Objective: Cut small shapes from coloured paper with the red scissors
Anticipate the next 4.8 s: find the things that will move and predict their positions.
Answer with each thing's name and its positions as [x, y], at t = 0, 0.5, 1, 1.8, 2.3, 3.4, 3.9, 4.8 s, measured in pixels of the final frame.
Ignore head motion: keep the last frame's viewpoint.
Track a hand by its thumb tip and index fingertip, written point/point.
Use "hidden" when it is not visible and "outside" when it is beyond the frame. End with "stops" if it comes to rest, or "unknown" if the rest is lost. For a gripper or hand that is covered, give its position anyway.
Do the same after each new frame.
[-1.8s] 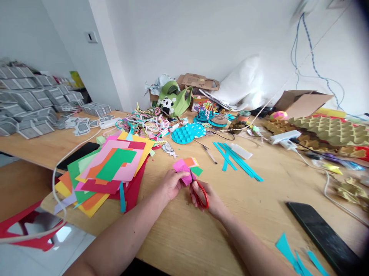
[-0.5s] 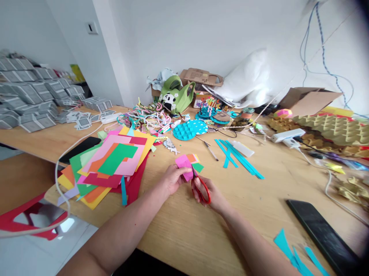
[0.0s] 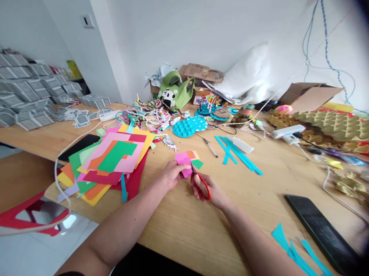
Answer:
small bright pink paper piece: [184, 163] [184, 163] [185, 163] [186, 162] [187, 162] [191, 159] [191, 158] [193, 162]

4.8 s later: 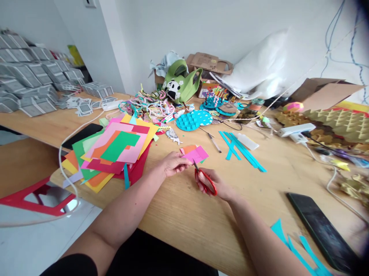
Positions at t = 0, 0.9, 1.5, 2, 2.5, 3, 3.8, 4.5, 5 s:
left hand: [193, 163]/[190, 164] [192, 164]/[190, 164] [194, 163]/[191, 164] [193, 163]/[190, 164] [194, 162]/[190, 164] [194, 163]/[190, 164] [193, 164]/[190, 165] [194, 154]/[191, 155] [193, 161]/[194, 158]
right hand: [197, 173]/[200, 184] [197, 177]/[202, 184] [197, 175]/[202, 182] [197, 174]/[201, 183] [197, 173]/[201, 183] [198, 173]/[201, 183] [198, 175]/[202, 183] [198, 175]/[201, 184] [205, 168]/[201, 182]

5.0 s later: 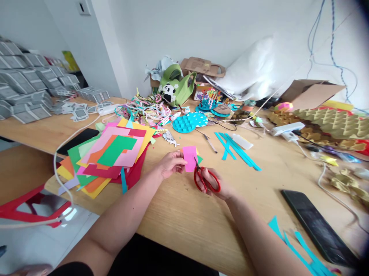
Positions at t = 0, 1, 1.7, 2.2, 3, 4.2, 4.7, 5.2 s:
right hand: [201, 169]/[198, 183] [200, 170]/[196, 183] [199, 169]/[196, 183] [198, 169]/[196, 182] [197, 171]/[196, 183] [196, 173]/[196, 185] stops

